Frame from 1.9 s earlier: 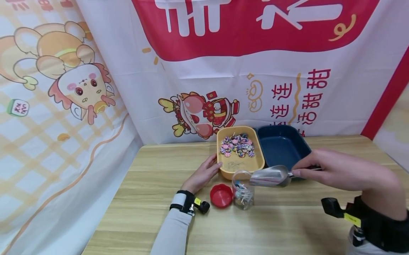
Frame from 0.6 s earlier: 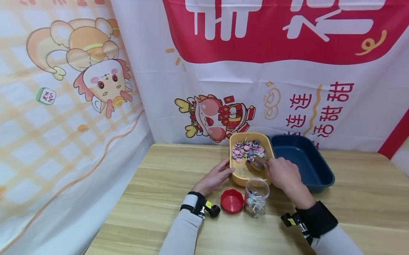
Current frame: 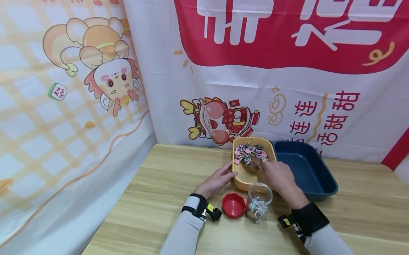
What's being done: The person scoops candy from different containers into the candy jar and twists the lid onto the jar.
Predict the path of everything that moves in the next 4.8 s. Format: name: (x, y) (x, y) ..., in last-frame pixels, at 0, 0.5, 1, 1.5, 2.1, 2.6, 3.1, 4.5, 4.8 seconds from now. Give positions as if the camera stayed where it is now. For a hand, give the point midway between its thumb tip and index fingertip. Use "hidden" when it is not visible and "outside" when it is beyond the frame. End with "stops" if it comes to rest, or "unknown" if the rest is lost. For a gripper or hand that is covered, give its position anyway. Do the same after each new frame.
metal scoop: (252, 164) (252, 160) (251, 157) (256, 148) (277, 133) (307, 164) (301, 189) (270, 175) (266, 170)
right hand: (258, 172) (256, 170) (256, 168) (262, 158) (289, 147) (326, 169) (314, 190) (275, 176) (272, 173)

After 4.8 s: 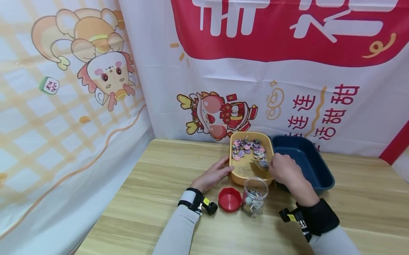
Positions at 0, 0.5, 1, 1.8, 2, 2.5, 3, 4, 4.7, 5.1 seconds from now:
metal scoop: (263, 165) (259, 157) (254, 155) (250, 152) (250, 151) (255, 140) (283, 128) (292, 185) (290, 182) (277, 166)
right hand: (268, 168) (263, 164) (261, 166) (255, 162) (255, 159) (263, 149) (294, 143) (307, 189) (304, 186) (284, 169)

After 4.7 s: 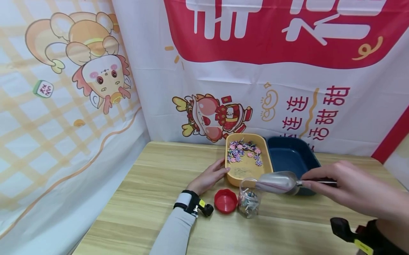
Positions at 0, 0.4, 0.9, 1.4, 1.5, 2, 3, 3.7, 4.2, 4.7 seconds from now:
metal scoop: (284, 182) (271, 167) (250, 165) (243, 162) (243, 161) (243, 158) (243, 155) (244, 149) (249, 135) (269, 151)
right hand: (297, 186) (278, 169) (255, 168) (247, 168) (247, 168) (248, 169) (248, 169) (249, 162) (256, 148) (283, 158)

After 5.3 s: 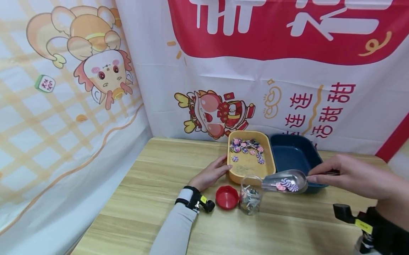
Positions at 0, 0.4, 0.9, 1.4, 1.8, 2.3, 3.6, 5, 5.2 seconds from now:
metal scoop: (291, 181) (293, 182) (291, 181) (290, 181) (286, 163) (264, 165) (257, 154) (247, 146) (249, 142)
right hand: (302, 179) (304, 180) (302, 178) (299, 178) (295, 166) (271, 167) (260, 165) (252, 153) (253, 149)

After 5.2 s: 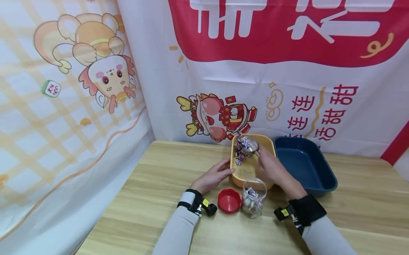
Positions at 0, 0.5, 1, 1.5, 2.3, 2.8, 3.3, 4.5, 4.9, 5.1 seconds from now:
metal scoop: (251, 145) (267, 125) (286, 131) (293, 148) (294, 187) (288, 189) (288, 188) (292, 196) (288, 175) (278, 167)
right hand: (255, 152) (274, 134) (295, 139) (306, 155) (303, 189) (299, 191) (297, 189) (305, 197) (300, 176) (285, 170)

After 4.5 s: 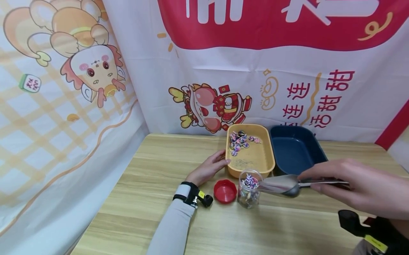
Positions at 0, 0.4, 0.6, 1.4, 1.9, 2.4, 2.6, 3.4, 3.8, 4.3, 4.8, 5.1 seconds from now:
metal scoop: (284, 185) (282, 164) (272, 157) (247, 147) (244, 143) (245, 145) (245, 144) (255, 134) (267, 127) (287, 140) (292, 171) (288, 172)
right hand: (298, 186) (293, 164) (279, 159) (249, 158) (247, 158) (247, 157) (249, 156) (264, 141) (282, 137) (306, 147) (308, 164) (302, 166)

